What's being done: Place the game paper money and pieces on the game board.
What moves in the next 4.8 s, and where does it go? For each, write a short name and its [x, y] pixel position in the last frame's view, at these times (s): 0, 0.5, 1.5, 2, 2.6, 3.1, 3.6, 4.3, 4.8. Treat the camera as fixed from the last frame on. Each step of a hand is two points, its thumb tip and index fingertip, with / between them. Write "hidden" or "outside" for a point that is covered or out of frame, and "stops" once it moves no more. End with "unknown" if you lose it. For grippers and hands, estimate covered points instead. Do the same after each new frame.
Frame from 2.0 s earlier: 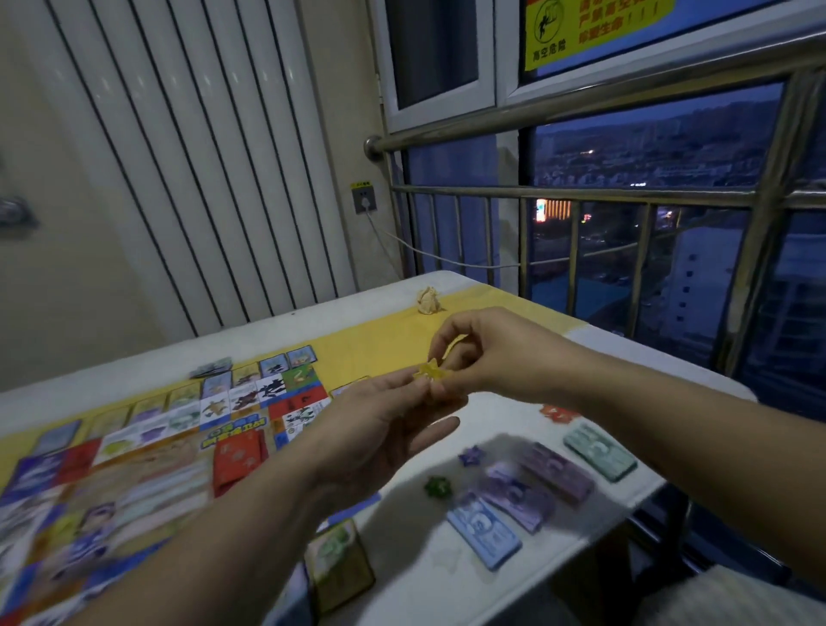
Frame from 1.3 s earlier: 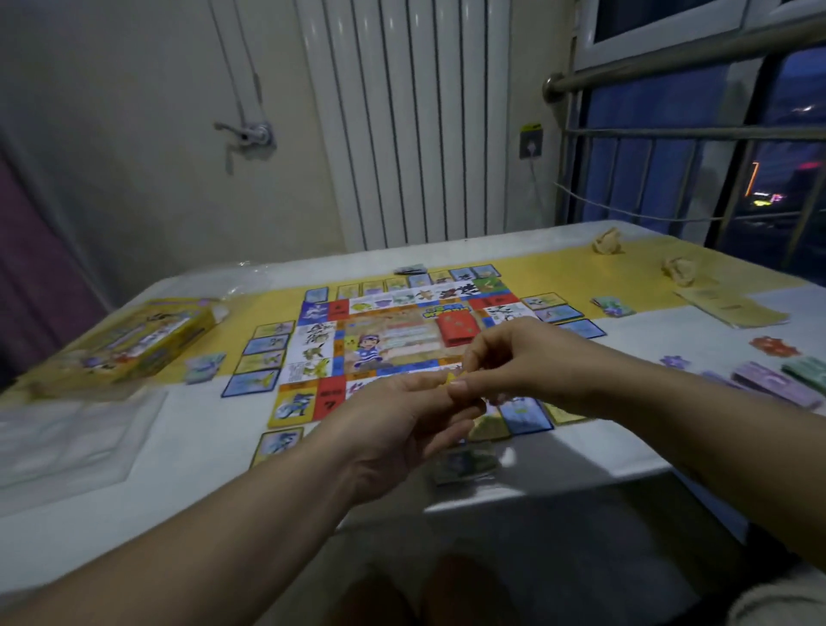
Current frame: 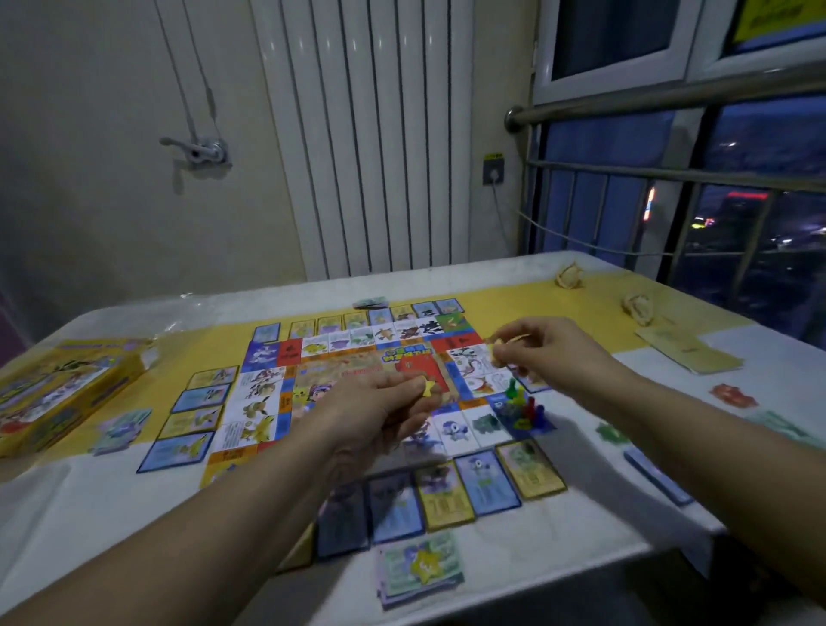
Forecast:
yellow star token: [496, 347] [575, 349] stops
yellow star token: [427, 386] [479, 338] [266, 312] [245, 310] hidden hidden hidden hidden hidden
left hand: [427, 386]/[434, 384] [479, 332]/[487, 348] [273, 315]/[285, 304] [252, 311]/[258, 311] [42, 351]/[53, 342] [129, 340]/[136, 324] [529, 334]/[544, 331] [719, 382]/[703, 374] [747, 399]/[741, 396]
right hand: [493, 346]/[492, 347] [565, 309]/[566, 311] [355, 289]/[355, 292] [325, 286]/[325, 290] [122, 380]/[124, 385] [201, 370]/[181, 371] [649, 337]/[640, 334] [734, 394]/[737, 380] [736, 404]/[735, 393]

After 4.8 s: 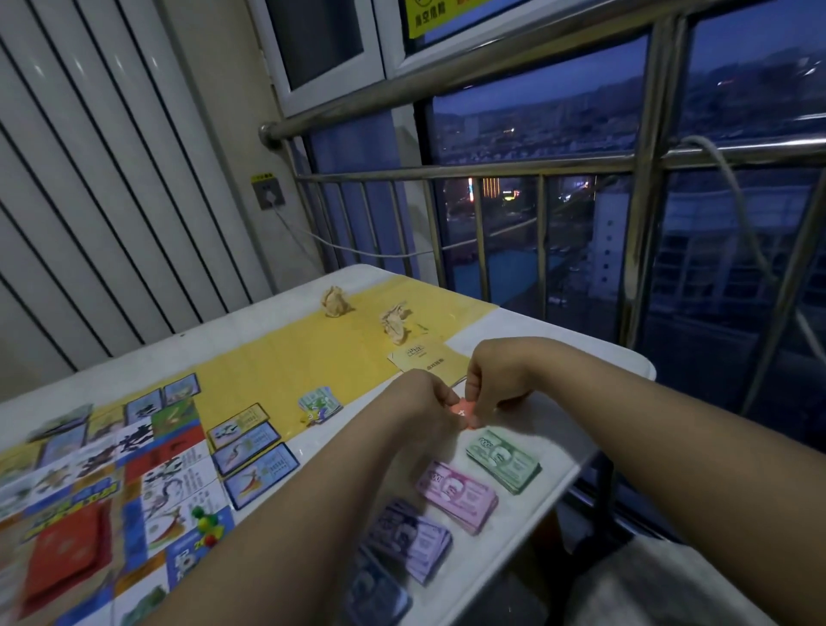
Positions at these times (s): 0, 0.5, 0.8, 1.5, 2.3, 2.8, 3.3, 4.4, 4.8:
red star tokens: [465, 412] [466, 408] [463, 405] outside hidden outside outside [41, 544] hidden
left hand: [474, 416]/[469, 414] [468, 421]/[469, 410] [473, 415]/[467, 411] [130, 614]/[214, 543] outside outside outside [76, 529]/[106, 513] outside
right hand: [466, 426]/[471, 406] [468, 426]/[464, 406] [468, 424]/[462, 410] outside/[128, 607] outside outside outside [289, 384]/[303, 382] outside

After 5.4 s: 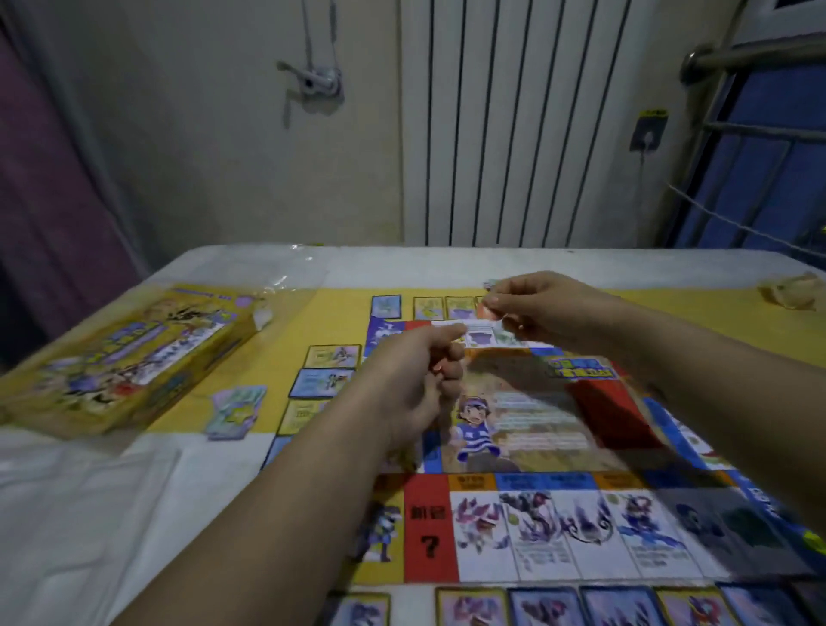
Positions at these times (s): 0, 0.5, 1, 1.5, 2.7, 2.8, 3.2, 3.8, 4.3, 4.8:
red star token: [487, 308] [499, 283] [499, 283] [499, 283] hidden hidden hidden hidden hidden hidden
red star token: hidden [400, 331] [277, 341] [193, 381] [225, 418] stops
left hand: [455, 337]/[474, 332] [396, 321]/[415, 326] [299, 328]/[318, 322] [167, 372]/[190, 339] [718, 498]/[730, 383] outside outside outside outside outside
right hand: [482, 304]/[487, 316] [499, 259]/[503, 273] [291, 339]/[294, 355] [201, 373]/[199, 386] [765, 481]/[711, 467] outside outside outside outside outside

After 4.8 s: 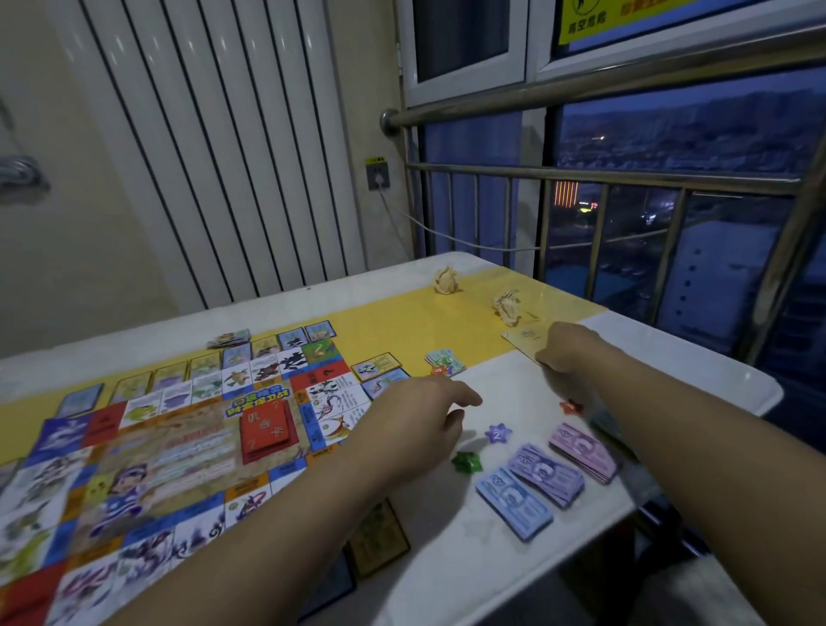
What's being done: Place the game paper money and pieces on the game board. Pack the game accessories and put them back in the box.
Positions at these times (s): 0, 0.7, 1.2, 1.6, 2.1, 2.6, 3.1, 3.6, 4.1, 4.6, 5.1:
yellow instruction leaflet: [529, 339] [538, 325] [245, 270] outside hidden outside outside outside outside outside outside
left hand: [458, 400]/[482, 386] [445, 381]/[469, 367] [199, 243]/[218, 237] outside unknown
right hand: [538, 352]/[553, 346] [543, 333]/[564, 304] [269, 297]/[282, 212] outside outside outside outside outside outside outside outside

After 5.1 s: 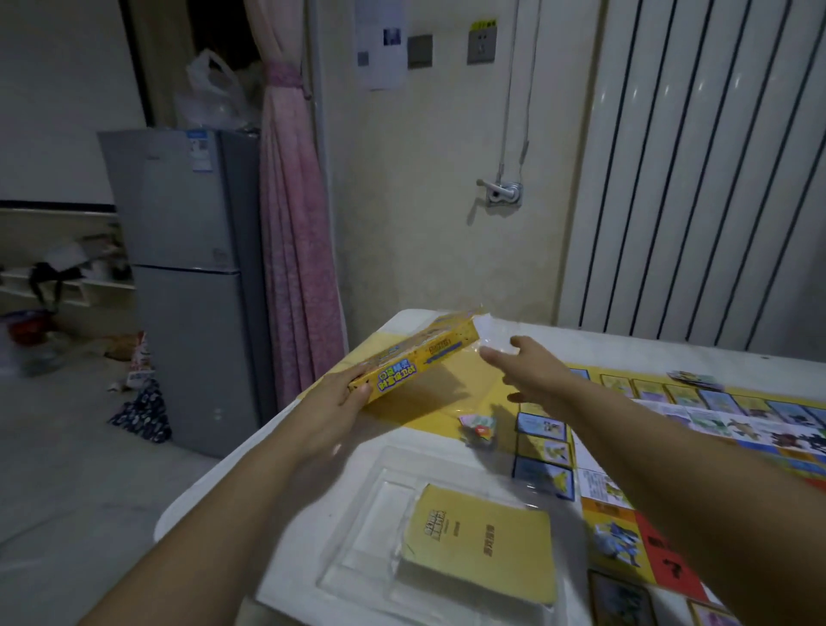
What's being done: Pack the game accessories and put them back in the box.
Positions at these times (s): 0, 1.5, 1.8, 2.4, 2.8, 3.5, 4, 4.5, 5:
yellow instruction leaflet: [480, 542] [480, 542] [480, 542] [480, 542] [480, 542] [456, 543] [543, 495] [636, 610] [591, 603]
clear plastic tray: [445, 542] [445, 542] [445, 542] [445, 542] [445, 542] [452, 563] [532, 527] outside outside
yellow game box: [410, 358] [369, 389] [366, 388] [347, 401] [349, 406] [355, 406] [325, 386] [349, 449] [343, 465]
left hand: [374, 381]/[380, 365] [309, 357]/[306, 326] [317, 365]/[293, 305] [294, 364]/[262, 320] [321, 395]/[295, 315] [328, 406]/[292, 320] [318, 428]/[335, 349] [381, 569]/[415, 473] [406, 624]/[410, 511]
right hand: [478, 346]/[507, 336] [399, 319]/[399, 296] [392, 326]/[388, 278] [375, 360]/[365, 302] [383, 376]/[392, 298] outside/[442, 467] [565, 600]/[509, 434] outside/[549, 526] outside/[527, 525]

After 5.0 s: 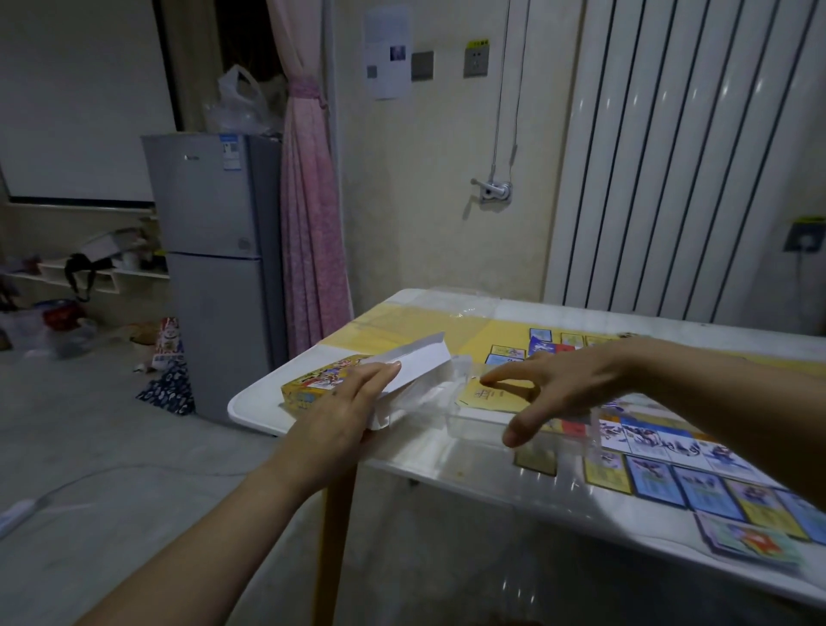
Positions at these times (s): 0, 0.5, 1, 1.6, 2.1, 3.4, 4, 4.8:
yellow instruction leaflet: [494, 394] [480, 389] [464, 395] [449, 399] [453, 376] hidden hidden hidden
clear plastic tray: [497, 416] [487, 404] [461, 416] [451, 423] [457, 389] [416, 307] [383, 281] hidden
yellow game box: [355, 382] [358, 386] [361, 387] [370, 383] [359, 378] [404, 335] [390, 352] [388, 350]
left hand: [395, 423]/[398, 360] [391, 442]/[417, 362] [409, 450]/[430, 366] [417, 440]/[433, 359] [409, 413]/[421, 342] [405, 342]/[357, 247] [359, 294]/[303, 262] [341, 270]/[353, 274]
right hand: [503, 440]/[471, 381] [484, 425]/[465, 373] [449, 442]/[439, 390] [443, 458]/[432, 401] [467, 414]/[455, 352] [470, 312]/[499, 275] [450, 278]/[441, 279] [433, 277]/[424, 265]

